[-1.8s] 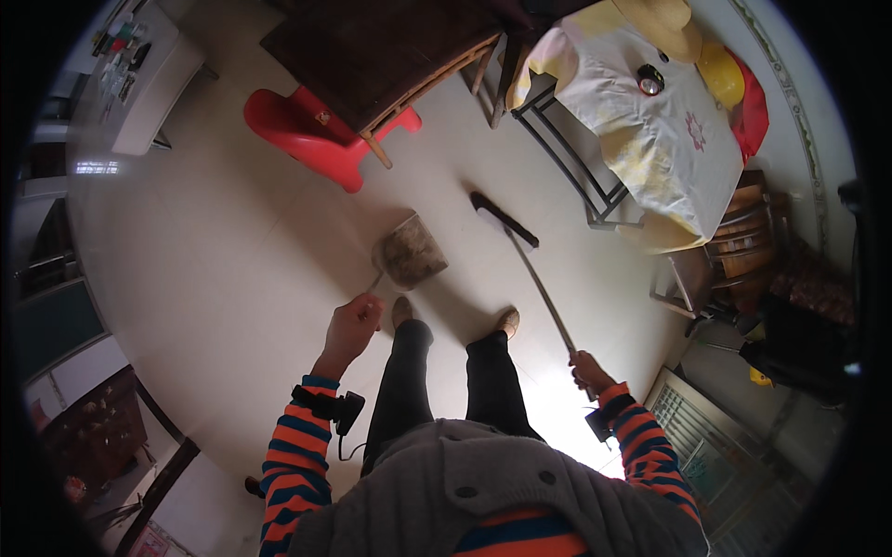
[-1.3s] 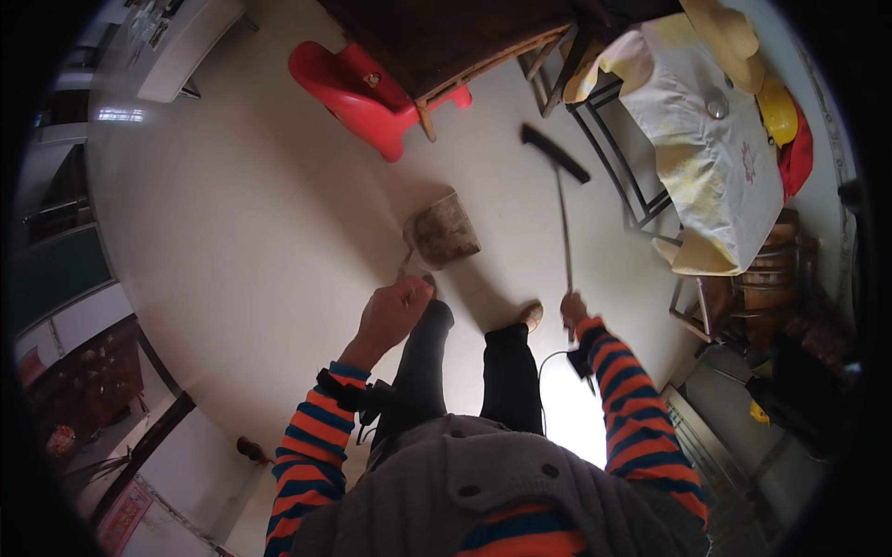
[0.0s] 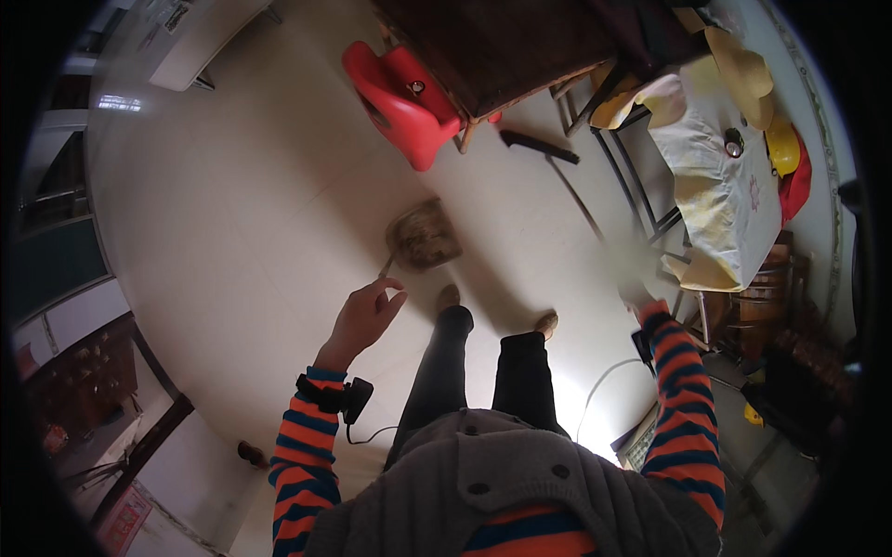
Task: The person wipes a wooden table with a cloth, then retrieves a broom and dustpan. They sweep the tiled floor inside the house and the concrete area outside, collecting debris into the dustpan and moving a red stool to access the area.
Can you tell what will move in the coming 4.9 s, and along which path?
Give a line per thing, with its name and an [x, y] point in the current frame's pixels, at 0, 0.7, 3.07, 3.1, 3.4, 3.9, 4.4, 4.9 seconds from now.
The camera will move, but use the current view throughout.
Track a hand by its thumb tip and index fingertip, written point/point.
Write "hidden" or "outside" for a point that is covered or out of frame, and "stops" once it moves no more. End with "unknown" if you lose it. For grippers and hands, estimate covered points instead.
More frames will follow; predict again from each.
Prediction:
long-handled broom with dark bristles: [557, 170] [579, 201] [565, 213] [564, 211] [521, 213] [544, 247] [441, 258] [536, 216]
long-handled beige dustpan: [421, 237] [433, 235] [423, 232] [423, 229] [416, 225] [414, 227] [410, 232] [393, 230]
left hand: [401, 298]/[397, 293] [400, 290]/[394, 292] [391, 272]/[383, 273] [390, 269]/[382, 270] [390, 253]/[381, 253] [394, 257]/[385, 256] [397, 256]/[387, 256] [349, 259]/[345, 259]
right hand: [613, 296]/[615, 301] [610, 329]/[609, 339] [562, 310]/[562, 309] [561, 300]/[563, 299] [515, 330]/[525, 322] [558, 362]/[563, 363] [469, 369]/[474, 366] [543, 321]/[546, 327]

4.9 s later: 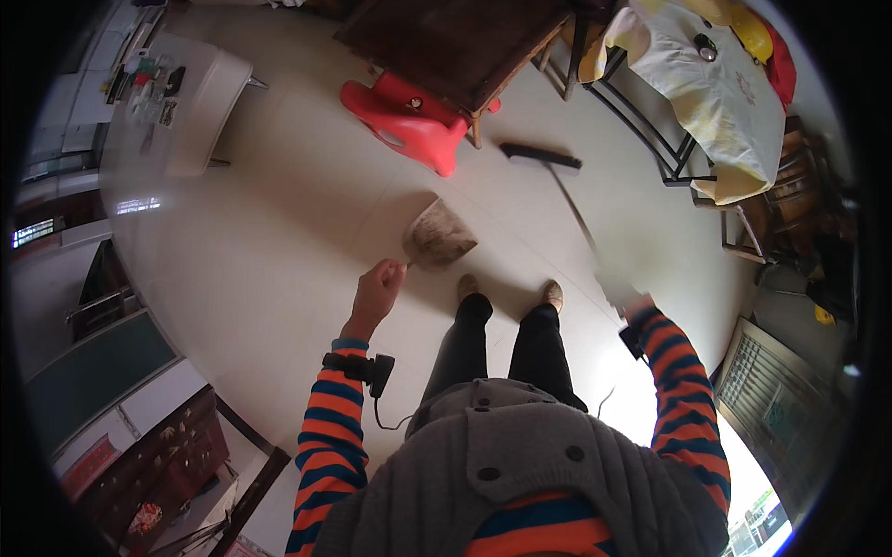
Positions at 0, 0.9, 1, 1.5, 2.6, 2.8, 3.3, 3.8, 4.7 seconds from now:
long-handled broom with dark bristles: [559, 182] [507, 215] [512, 191] [511, 217] [514, 167] [515, 167] [563, 183] [561, 168] [491, 215]
long-handled beige dustpan: [436, 235] [411, 253] [405, 262] [399, 268] [421, 251] [421, 251] [421, 251] [421, 251] [398, 267]
left hand: [403, 267]/[399, 269] [365, 302]/[365, 302] [360, 309]/[361, 309] [341, 333]/[342, 332] [459, 109]/[447, 116] [456, 105]/[452, 112] [456, 107]/[452, 111] [414, 164]/[413, 161] [345, 345]/[347, 342]
right hand: [597, 277]/[601, 282] [573, 307]/[582, 320] [569, 284]/[577, 293] [578, 299]/[584, 297] [528, 302]/[537, 306] [525, 305]/[534, 308] [587, 334]/[593, 336] [591, 288]/[596, 292] [566, 321]/[570, 326]

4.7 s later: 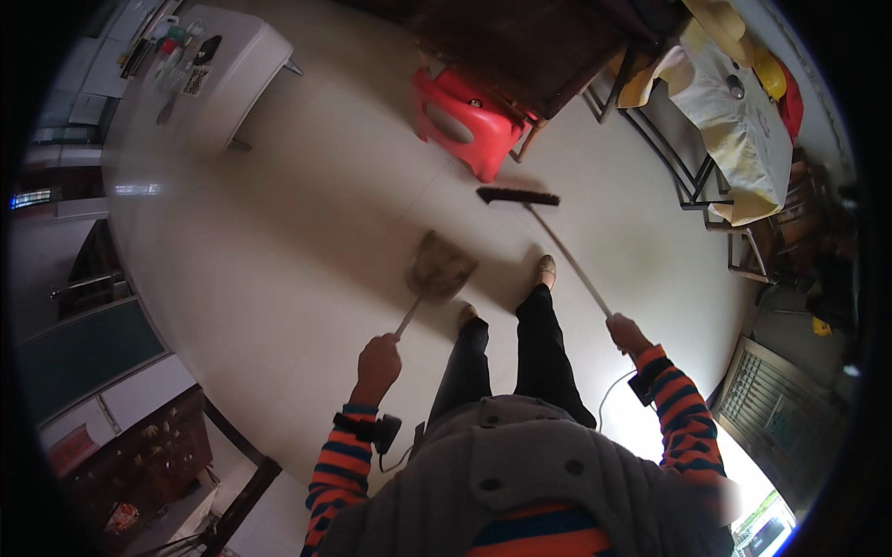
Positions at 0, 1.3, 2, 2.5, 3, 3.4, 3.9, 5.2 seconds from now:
long-handled broom with dark bristles: [541, 221] [454, 291] [400, 212] [362, 296] [353, 137] [337, 85] [308, 257] [285, 277]
long-handled beige dustpan: [439, 269] [414, 289] [369, 313] [372, 310] [371, 308] [345, 272] [336, 277] [504, 373]
left hand: [394, 344]/[395, 340] [366, 350]/[369, 348] [318, 390]/[324, 388] [329, 384]/[332, 382] [326, 398]/[330, 398] [305, 367]/[311, 370] [307, 341]/[314, 342] [576, 397]/[590, 379]
right hand: [609, 326]/[611, 332] [531, 351]/[540, 358] [462, 280]/[466, 277] [488, 316]/[504, 326] [459, 161]/[469, 170] [377, 107]/[386, 106] [394, 199]/[411, 198] [298, 235]/[299, 235]

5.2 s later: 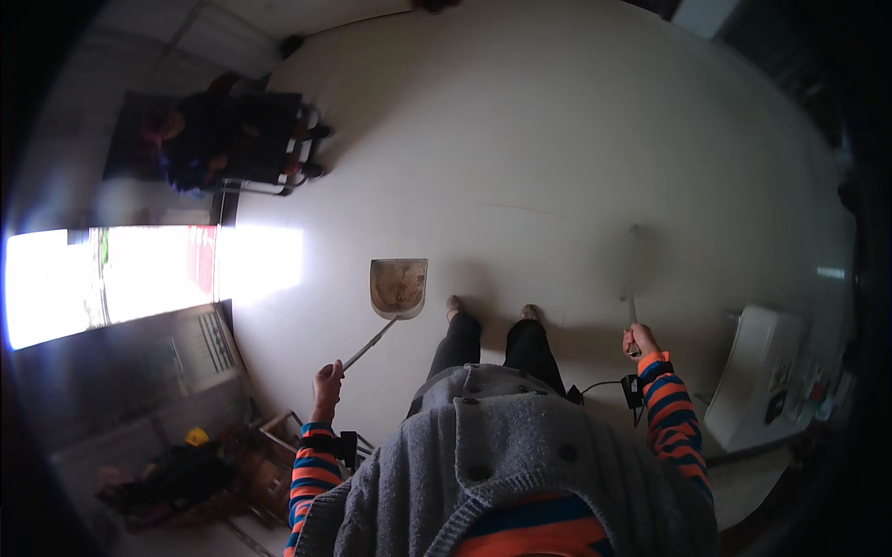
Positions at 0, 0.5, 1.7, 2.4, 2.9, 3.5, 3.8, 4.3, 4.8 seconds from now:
long-handled broom with dark bristles: [631, 278] [551, 234] [392, 58] [346, 120] [338, 141] [342, 172] [349, 148] [382, 142] [384, 131]
long-handled beige dustpan: [399, 290] [358, 345] [333, 202] [322, 186] [312, 191] [311, 195] [317, 198] [326, 219] [323, 223]
left hand: [340, 361]/[342, 380] [328, 412]/[339, 424] [307, 275]/[315, 286] [300, 241]/[307, 253] [298, 241]/[305, 253] [303, 241]/[310, 253] [311, 253]/[318, 263] [309, 275]/[317, 285] [300, 272]/[307, 284]
right hand: [630, 327]/[628, 332] [543, 268]/[545, 267] [431, 84]/[436, 86] [392, 139]/[401, 139] [402, 125]/[400, 123] [410, 156]/[409, 152] [418, 127]/[425, 123] [422, 167]/[427, 162] [431, 129]/[439, 134]

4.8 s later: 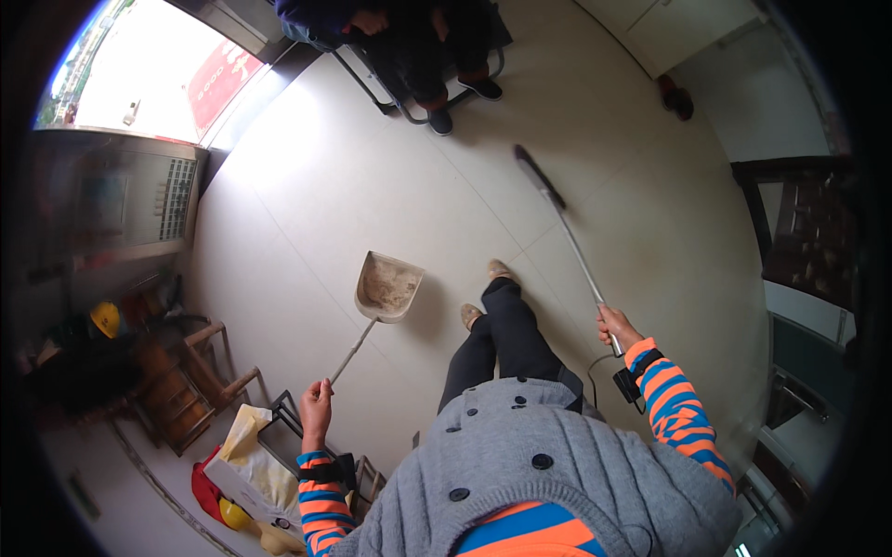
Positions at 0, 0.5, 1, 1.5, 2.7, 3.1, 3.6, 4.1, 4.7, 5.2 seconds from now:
long-handled broom with dark bristles: [557, 210] [576, 264] [539, 286] [506, 266] [572, 321] [452, 318] [581, 338] [546, 353] [442, 328] [505, 376]
long-handled beige dustpan: [387, 290] [395, 288] [395, 310] [387, 314] [403, 317] [414, 319] [419, 314] [423, 317] [408, 321] [353, 321]
left hand: [327, 379]/[330, 393] [316, 369]/[311, 382] [331, 354]/[322, 361] [337, 351]/[329, 353] [336, 351]/[327, 354] [335, 354]/[321, 357] [321, 352]/[308, 356] [326, 356]/[314, 360] [332, 349]/[318, 352] [279, 347]/[271, 349]
right hand: [603, 302]/[601, 318] [550, 330]/[550, 341] [555, 377]/[554, 390] [495, 363]/[502, 360] [539, 386]/[538, 389] [454, 412]/[455, 417] [539, 419]/[531, 425] [477, 414]/[472, 419] [462, 428]/[454, 437] [477, 416]/[469, 423]

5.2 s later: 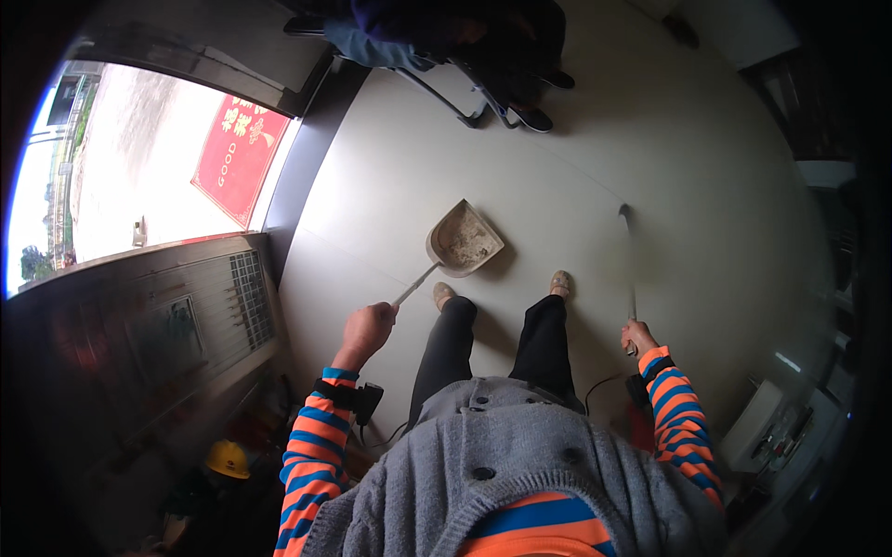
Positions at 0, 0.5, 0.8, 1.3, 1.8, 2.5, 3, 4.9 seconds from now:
long-handled broom with dark bristles: [630, 258] [489, 236] [429, 218] [513, 194] [349, 207] [399, 178] [200, 204] [231, 240]
long-handled beige dustpan: [463, 241] [358, 257] [330, 240] [291, 196] [280, 200] [248, 247] [243, 253] [281, 301]
left hand: [396, 308]/[387, 320] [303, 323]/[303, 335] [273, 298]/[272, 310] [242, 234]/[240, 242] [239, 221]/[238, 228] [214, 281]/[217, 292] [216, 296]/[221, 307] [288, 408]/[297, 413]
right hand: [629, 317]/[626, 329] [458, 302]/[458, 309] [449, 287]/[451, 299] [529, 278]/[526, 294] [357, 296]/[356, 306] [396, 244]/[397, 253] [248, 233]/[247, 243] [265, 214]/[263, 214]

